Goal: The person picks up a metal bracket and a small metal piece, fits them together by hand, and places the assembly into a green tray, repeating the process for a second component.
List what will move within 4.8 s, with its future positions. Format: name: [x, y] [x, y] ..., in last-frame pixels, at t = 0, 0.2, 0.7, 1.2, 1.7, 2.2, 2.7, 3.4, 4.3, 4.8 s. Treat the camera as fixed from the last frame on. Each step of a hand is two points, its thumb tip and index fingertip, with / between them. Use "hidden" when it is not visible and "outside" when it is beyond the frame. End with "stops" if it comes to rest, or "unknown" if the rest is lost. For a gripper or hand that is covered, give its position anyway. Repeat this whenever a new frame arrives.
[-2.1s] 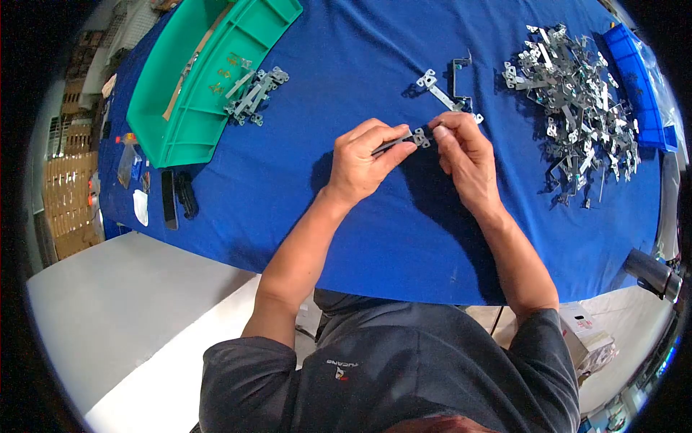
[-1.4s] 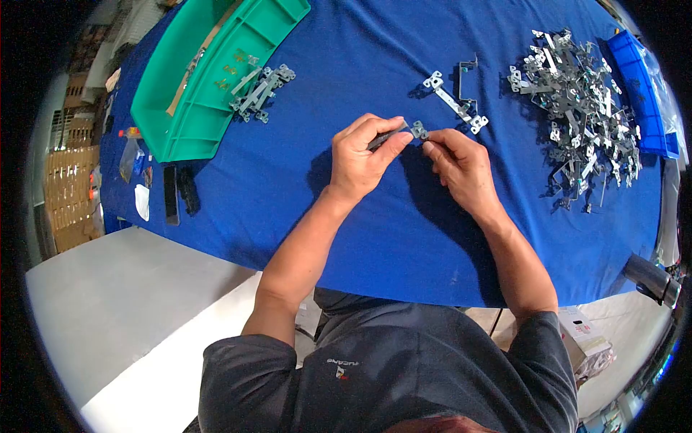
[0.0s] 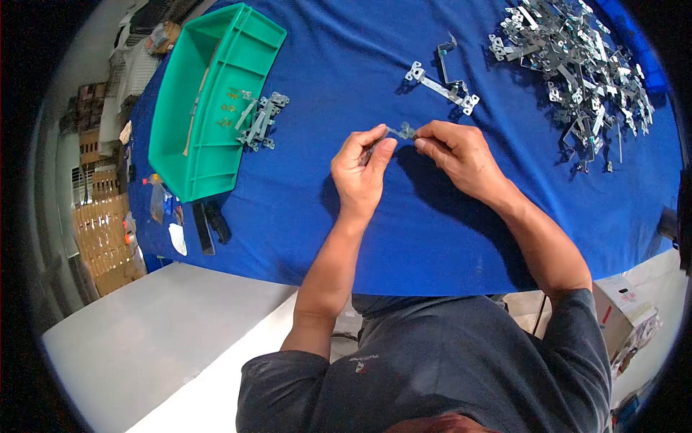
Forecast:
silver metal bracket: [384, 136] [386, 141] [394, 147] [386, 139] [391, 147] [382, 136] [379, 139] [379, 139] [389, 147] [382, 138]
small metal pin: [414, 135] [417, 136] [427, 119] [415, 135] [423, 128] [412, 137] stops
left hand: [391, 142]/[384, 129] [395, 144]/[387, 129] [403, 146]/[393, 133] [395, 143]/[386, 131] [404, 147]/[393, 133] [389, 143]/[381, 131] [391, 144]/[381, 132] [390, 143]/[382, 131] [404, 148]/[393, 135] [390, 143]/[382, 130]
right hand: [420, 144]/[422, 140] [420, 141]/[421, 138] [426, 130]/[426, 127] [420, 144]/[421, 139] [427, 127]/[423, 126] [418, 145]/[419, 141] stops

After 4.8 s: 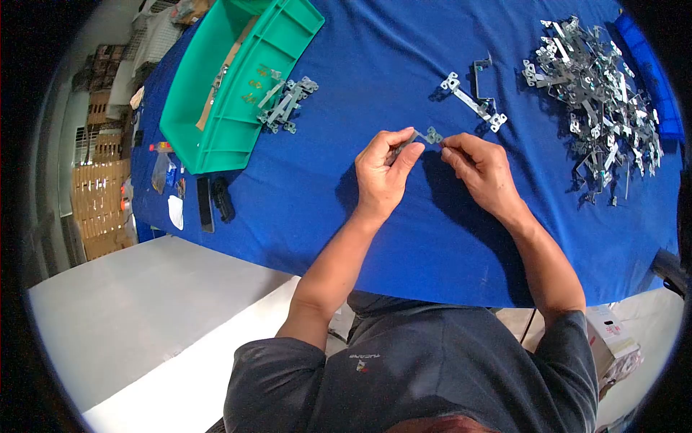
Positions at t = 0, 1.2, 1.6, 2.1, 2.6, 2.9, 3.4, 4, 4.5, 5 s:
silver metal bracket: [411, 140] [413, 143] [420, 155] [413, 156] [406, 162] [408, 156] [416, 150] [416, 153] [408, 148] [414, 152]
small metal pin: [441, 142] [443, 144] [441, 147] [437, 151] [433, 157] [442, 143] [444, 145] [440, 143] [449, 136] [443, 145]
left hand: [419, 146]/[412, 132] [423, 148]/[415, 134] [436, 159]/[425, 141] [411, 146]/[419, 131] [400, 139]/[404, 129] [408, 141]/[411, 127] [415, 145]/[419, 131] [426, 152]/[425, 143] [419, 147]/[416, 137] [423, 151]/[422, 139]

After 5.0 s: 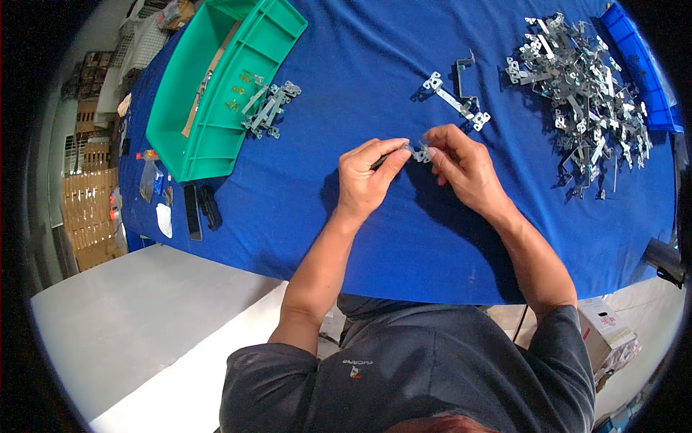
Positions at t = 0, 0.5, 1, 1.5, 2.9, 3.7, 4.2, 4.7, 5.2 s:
small metal pin: [426, 145] [444, 126] [427, 145] [431, 143] [431, 140] [440, 135] [426, 145] [425, 149] [423, 142]
left hand: [406, 152]/[404, 141] [412, 158]/[409, 146] [407, 151]/[403, 140] [408, 153]/[404, 141] [406, 153]/[404, 143] [415, 162]/[413, 150] [402, 151]/[399, 141] [401, 150]/[399, 140] [411, 157]/[409, 145]
right hand: [430, 149]/[425, 147] [440, 135]/[435, 139] [429, 150]/[427, 150] [434, 141]/[431, 145] [433, 143]/[430, 146] [440, 137]/[432, 138] [429, 150]/[428, 149] [427, 154]/[427, 151] [432, 148]/[422, 141]

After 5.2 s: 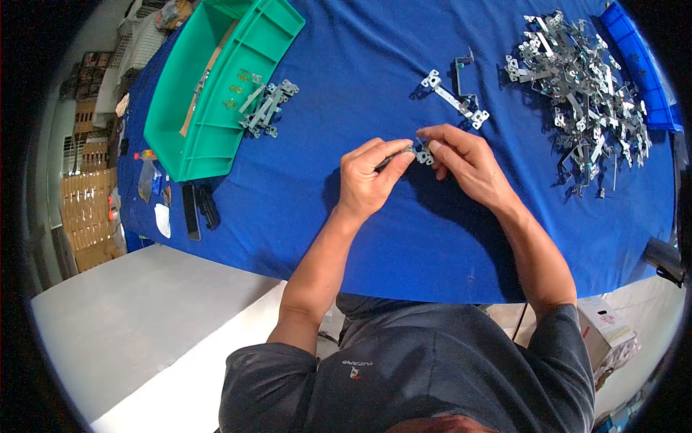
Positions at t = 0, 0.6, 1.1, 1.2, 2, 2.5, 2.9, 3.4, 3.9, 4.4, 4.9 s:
small metal pin: [422, 141] [424, 148] [424, 147] [424, 146] [423, 143] [436, 128] [424, 147] stops
right hand: [430, 147]/[421, 139] [427, 153]/[424, 151] [429, 146]/[424, 144] [434, 140]/[428, 141] [430, 149]/[425, 148] [435, 139]/[430, 141] [427, 152]/[426, 150] [429, 146]/[419, 141] [427, 150]/[425, 151] [428, 152]/[428, 152] [439, 134]/[431, 138]

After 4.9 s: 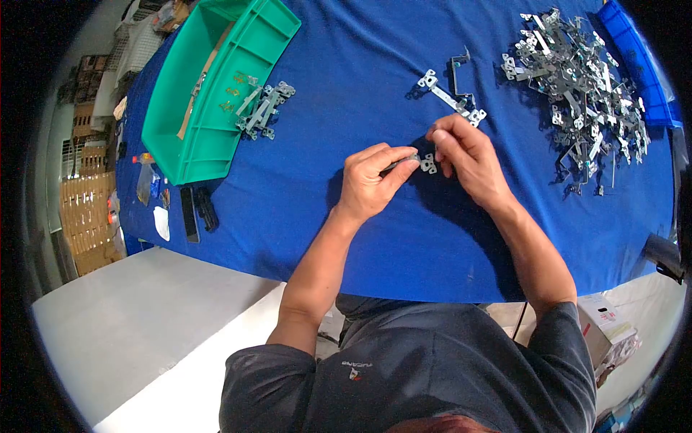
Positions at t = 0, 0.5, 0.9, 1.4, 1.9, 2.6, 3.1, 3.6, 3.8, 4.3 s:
silver metal bracket: [405, 160] [386, 145] [395, 150] [386, 141] [387, 145] [393, 151] [389, 144] [392, 148] [386, 142] [393, 152]
small metal pin: [422, 147] [420, 148] [419, 147] [418, 146] [419, 148] [420, 147] [421, 146] [437, 126] [418, 146] hidden
left hand: [411, 160]/[409, 149] [394, 144]/[391, 134] [403, 149]/[400, 139] [391, 142]/[388, 134] [393, 144]/[391, 136] [404, 150]/[400, 141] [396, 145]/[393, 136] [399, 148]/[397, 136] [391, 145]/[389, 133] [403, 149]/[398, 139]
right hand: [436, 134]/[428, 138] [422, 154]/[423, 153] [425, 150]/[424, 143] [423, 154]/[424, 153] [423, 155]/[425, 151] [424, 147]/[426, 134] [423, 152]/[426, 150] [434, 136]/[431, 135] [424, 152]/[425, 151] [422, 151]/[424, 144]

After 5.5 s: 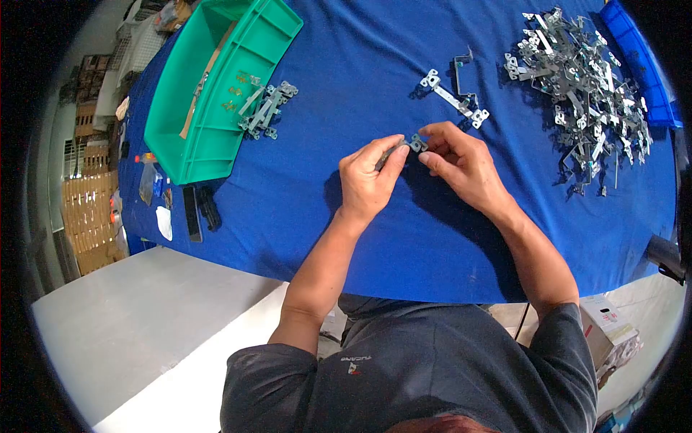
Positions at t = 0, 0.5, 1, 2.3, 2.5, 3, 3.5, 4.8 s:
silver metal bracket: [395, 148] [389, 142] [395, 149] [393, 146] [394, 150] [416, 166] hidden hidden
left hand: [404, 148]/[399, 139] [394, 145]/[392, 134] [403, 148]/[398, 138] [401, 145]/[396, 136] [404, 148]/[399, 138] [417, 164]/[413, 155] [252, 95]/[247, 82] [364, 127]/[351, 114]
right hand: [425, 153]/[426, 146] [428, 152]/[425, 149] [425, 156]/[427, 149] [426, 152]/[428, 147] [425, 154]/[425, 143] [436, 139]/[437, 138] [429, 150]/[433, 144] [425, 163]/[429, 158]

